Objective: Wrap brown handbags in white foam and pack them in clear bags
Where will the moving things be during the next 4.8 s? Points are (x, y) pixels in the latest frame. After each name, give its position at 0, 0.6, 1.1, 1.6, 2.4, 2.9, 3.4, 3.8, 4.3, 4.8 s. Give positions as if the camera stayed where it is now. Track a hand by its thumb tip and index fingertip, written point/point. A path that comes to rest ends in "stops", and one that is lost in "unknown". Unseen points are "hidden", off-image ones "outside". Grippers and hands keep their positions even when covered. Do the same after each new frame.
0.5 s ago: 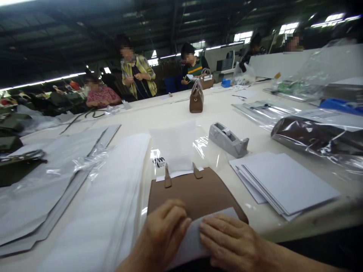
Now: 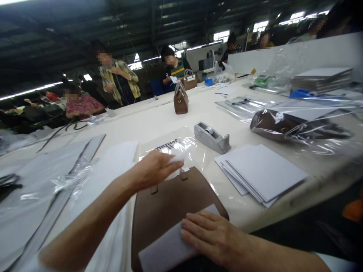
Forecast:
brown leather handbag: (176, 212) (171, 212) (175, 210) (175, 211) hidden hidden (172, 206) (169, 218) (170, 219) (173, 215)
white foam sheet: (173, 162) (170, 204) (174, 203) (174, 205) hidden hidden (170, 206) (166, 214) (169, 214) (171, 212)
strip of clear tape: hidden hidden hidden hidden hidden (223, 134) (234, 148) (210, 221) (213, 233) (219, 233)
left hand: (184, 166)/(178, 171) (189, 223)/(197, 209) (202, 226)/(208, 211) (207, 231)/(211, 214) unknown
right hand: (200, 247)/(183, 236) (213, 237)/(211, 222) (212, 232)/(211, 218) (212, 235)/(214, 212) (229, 131)/(227, 130) (223, 133)/(227, 133) (232, 141)/(237, 144) (210, 219)/(214, 227) (214, 237)/(216, 229) (226, 227)/(238, 227)

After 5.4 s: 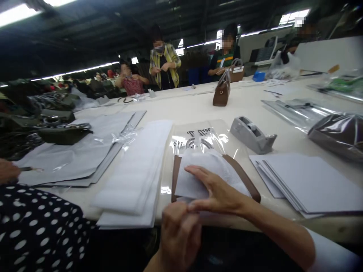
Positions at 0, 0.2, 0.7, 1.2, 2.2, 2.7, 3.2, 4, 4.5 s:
white foam sheet: (210, 174) (212, 177) (215, 178) (219, 182) hidden hidden (211, 186) (219, 179) (217, 179)
strip of clear tape: hidden hidden hidden hidden hidden (279, 136) (265, 142) (188, 209) (194, 207)
left hand: (195, 221)/(200, 214) (182, 211)/(176, 203) (186, 192)/(184, 195) (183, 189)/(182, 183) unknown
right hand: (191, 205)/(185, 169) (193, 198)/(182, 181) (198, 196)/(184, 189) (195, 215)/(183, 202) unknown

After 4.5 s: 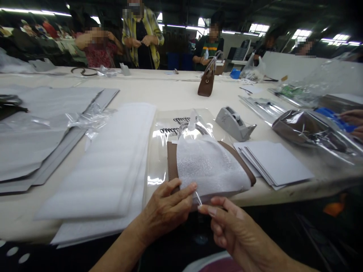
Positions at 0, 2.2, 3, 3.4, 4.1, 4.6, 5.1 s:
brown leather handbag: (209, 168) hidden (288, 144) stops
white foam sheet: (209, 166) hidden (287, 145) stops
clear plastic bag with black print: (179, 132) (184, 147) (183, 148) (185, 143) (180, 145) (184, 144) (187, 143)
left hand: (184, 204)/(191, 202) (177, 176)/(182, 175) (187, 167)/(187, 172) (191, 162)/(195, 167) (200, 165)/(195, 169) (197, 165)/(195, 162) (191, 141)/(189, 147)

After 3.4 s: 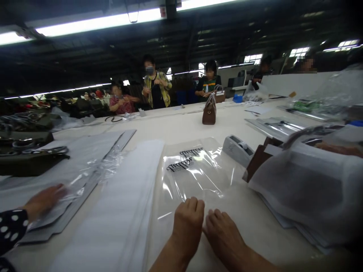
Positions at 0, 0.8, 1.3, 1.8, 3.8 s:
clear plastic bag with black print: (193, 178) (191, 181) (195, 181) (198, 180) (194, 191)
left hand: (196, 209)/(201, 215) (204, 213)/(200, 217) (202, 212)/(200, 208) (191, 185)/(191, 191) unknown
right hand: (207, 224)/(206, 224) (207, 215)/(208, 217) (211, 211)/(208, 212) (219, 248)/(219, 249) (184, 183)/(186, 171)

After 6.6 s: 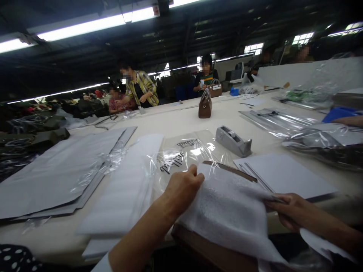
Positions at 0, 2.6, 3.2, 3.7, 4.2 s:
brown leather handbag: (224, 215) hidden (188, 172) (192, 166) (192, 166)
white foam sheet: (227, 212) hidden (187, 167) (192, 162) (192, 162)
clear plastic bag with black print: (181, 166) (192, 164) (186, 173) (188, 174) (190, 175)
left hand: (200, 180)/(198, 182) (189, 197)/(191, 206) (170, 199)/(172, 193) unknown

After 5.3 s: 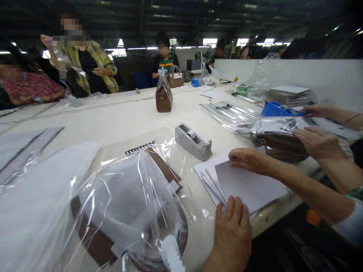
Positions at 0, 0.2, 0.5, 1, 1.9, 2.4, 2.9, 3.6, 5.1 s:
clear plastic bag with black print: (128, 215) (128, 215) (128, 215) (128, 215) (128, 215) (128, 215) (128, 222) (128, 232) (109, 261)
white card sheet: (250, 184) (266, 183) (257, 212) outside (270, 259) outside outside (133, 242) (105, 221)
white card sheet: hidden hidden hidden hidden hidden (253, 201) (253, 201) (253, 201) outside
left hand: (251, 229)/(249, 208) (252, 230)/(226, 202) (221, 235)/(205, 211) outside (220, 250)/(216, 244) (214, 268)/(216, 252) outside outside outside
right hand: (231, 164)/(230, 162) (247, 157)/(240, 154) (260, 185)/(245, 173) (258, 241)/(249, 238) (262, 184)/(269, 195) (236, 185)/(233, 179) outside (172, 233)/(178, 221) unknown

